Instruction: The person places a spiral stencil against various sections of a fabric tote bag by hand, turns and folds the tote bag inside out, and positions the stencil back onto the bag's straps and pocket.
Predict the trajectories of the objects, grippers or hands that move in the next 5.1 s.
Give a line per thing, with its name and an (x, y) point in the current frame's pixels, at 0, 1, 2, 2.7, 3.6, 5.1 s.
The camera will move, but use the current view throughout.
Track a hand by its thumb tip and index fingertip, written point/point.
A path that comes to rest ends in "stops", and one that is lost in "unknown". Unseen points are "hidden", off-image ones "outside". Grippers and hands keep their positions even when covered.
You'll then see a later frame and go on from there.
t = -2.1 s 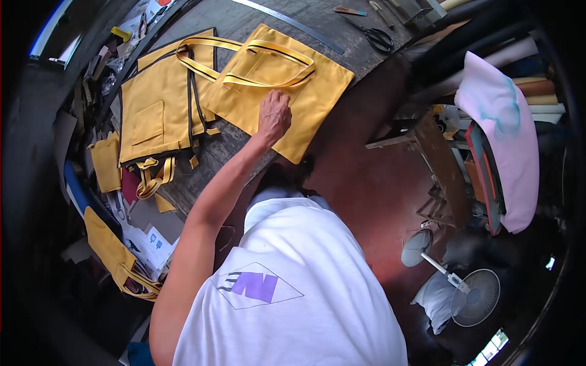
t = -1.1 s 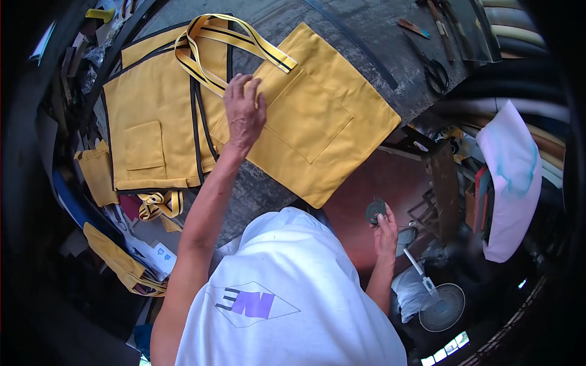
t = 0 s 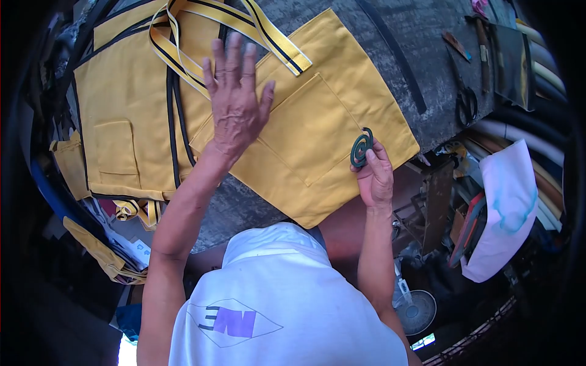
yellow tote bag with striped handles: (309, 124) (309, 124) (305, 126) (304, 126) (298, 127) (292, 129)
dark green spiral coil (stencil): (362, 149) (330, 91) (321, 76) (307, 85) (262, 121) (261, 125)
left hand: (272, 82)/(251, 42) (270, 59)/(260, 48) (284, 49)/(267, 53) (281, 50)/(266, 51) (220, 112)/(216, 110) (220, 111)/(218, 109)
right hand: (370, 152)/(367, 136) (344, 95)/(347, 76) (332, 73)/(333, 56) (320, 79)/(319, 59) (273, 118)/(269, 98) (271, 122)/(268, 103)

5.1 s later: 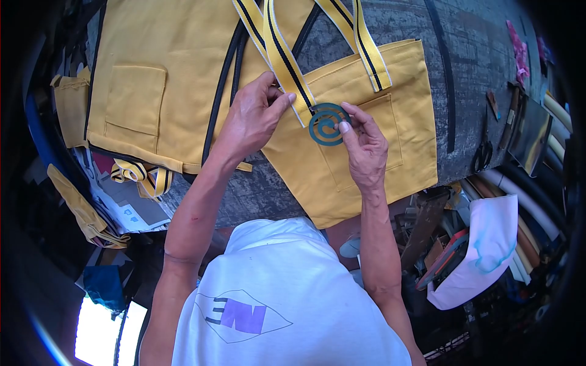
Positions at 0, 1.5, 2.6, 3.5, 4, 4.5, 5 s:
yellow tote bag with striped handles: (351, 135) (351, 136) (359, 139) (360, 140) (389, 184) (417, 180) (436, 177)
dark green spiral coil (stencil): (329, 124) (319, 128) (389, 168) (397, 248) (388, 246) (391, 242) (393, 238)
left hand: (294, 95)/(287, 91) (294, 93)/(290, 88) (323, 128)/(332, 94) outside unknown
right hand: (341, 125)/(343, 104) (331, 130)/(332, 108) (400, 171)/(405, 155) (401, 253)/(406, 244) (392, 251)/(395, 243) unknown

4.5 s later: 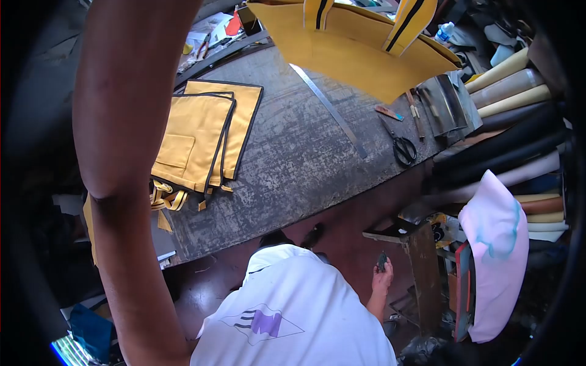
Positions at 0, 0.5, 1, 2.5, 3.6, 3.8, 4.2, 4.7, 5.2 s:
yellow tote bag with striped handles: (304, 151) (325, 151) (314, 147) (310, 133) (317, 141) stops
dark green spiral coil (stencil): (374, 269) (381, 272) (389, 252) (272, 129) (272, 129) (293, 116) (343, 168) (341, 166) (302, 156)

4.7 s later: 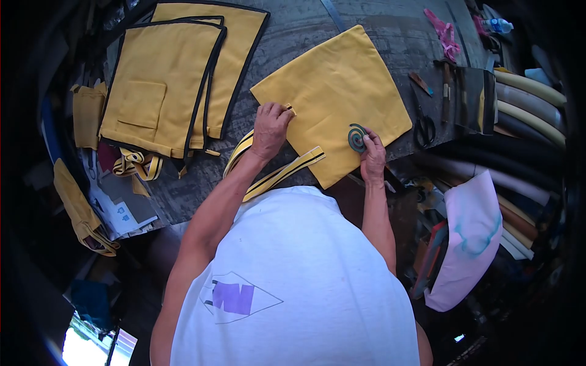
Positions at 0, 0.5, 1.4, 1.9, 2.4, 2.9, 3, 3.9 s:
dark green spiral coil (stencil): (358, 138) (315, 121) (301, 126) (309, 121) (295, 115) (293, 118) (293, 118) (341, 136)
left hand: (289, 120)/(291, 114) (292, 120)/(290, 116) (284, 119)/(281, 117) (273, 119)/(268, 121) (276, 114)/(276, 109) (276, 113)/(276, 109) (276, 112)/(276, 109) (274, 114)/(276, 102)
right hand: (365, 136)/(363, 128) (325, 119)/(323, 110) (308, 125)/(308, 114) (317, 119)/(315, 110) (303, 113)/(303, 104) (299, 115)/(301, 106) (299, 115)/(300, 106) (347, 137)/(348, 128)

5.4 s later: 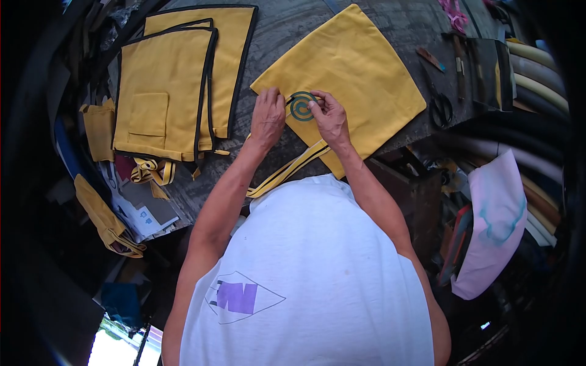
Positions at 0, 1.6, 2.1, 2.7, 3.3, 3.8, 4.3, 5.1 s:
dark green spiral coil (stencil): (303, 106) (297, 107) (364, 126) (422, 148) (337, 148) (334, 152) (355, 149) (358, 146)
left hand: (281, 107)/(281, 99) (280, 111)/(277, 106) (305, 133)/(301, 107) (308, 146)/(317, 136) (316, 152)/(315, 150) (315, 152)/(314, 149) (325, 170)/(323, 161) (314, 158)/(315, 146)
right hand: (309, 103)/(311, 93) (307, 104)/(307, 95) (399, 198)/(397, 191) (427, 149)/(428, 145) (344, 144)/(343, 134) (339, 147)/(339, 137) (361, 143)/(360, 135) (364, 141)/(362, 132)

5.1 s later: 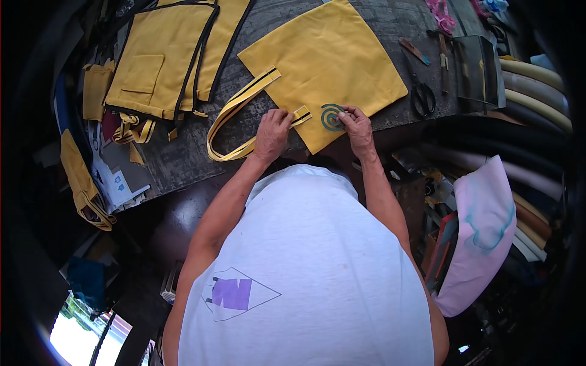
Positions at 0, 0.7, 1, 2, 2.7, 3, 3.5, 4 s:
yellow tote bag with striped handles: (324, 73) (324, 73) (324, 73) (319, 73) (321, 73) (322, 72) (320, 73) (290, 79)
dark green spiral coil (stencil): (333, 117) (337, 116) (337, 115) (443, 111) (406, 123) stops
left hand: (289, 128)/(291, 114) (254, 151)/(249, 128) (244, 157)/(239, 141) (205, 150)/(202, 142) (208, 144)/(208, 146) (197, 139)/(196, 141) (180, 133)/(172, 121) (164, 144)/(160, 139)
right hand: (340, 113)/(340, 107) (345, 113)/(343, 107) (345, 112)/(343, 106) (450, 115)/(451, 110) (412, 117)/(409, 113) (408, 109)/(407, 102) (386, 67)/(388, 62) (321, 87)/(328, 63)

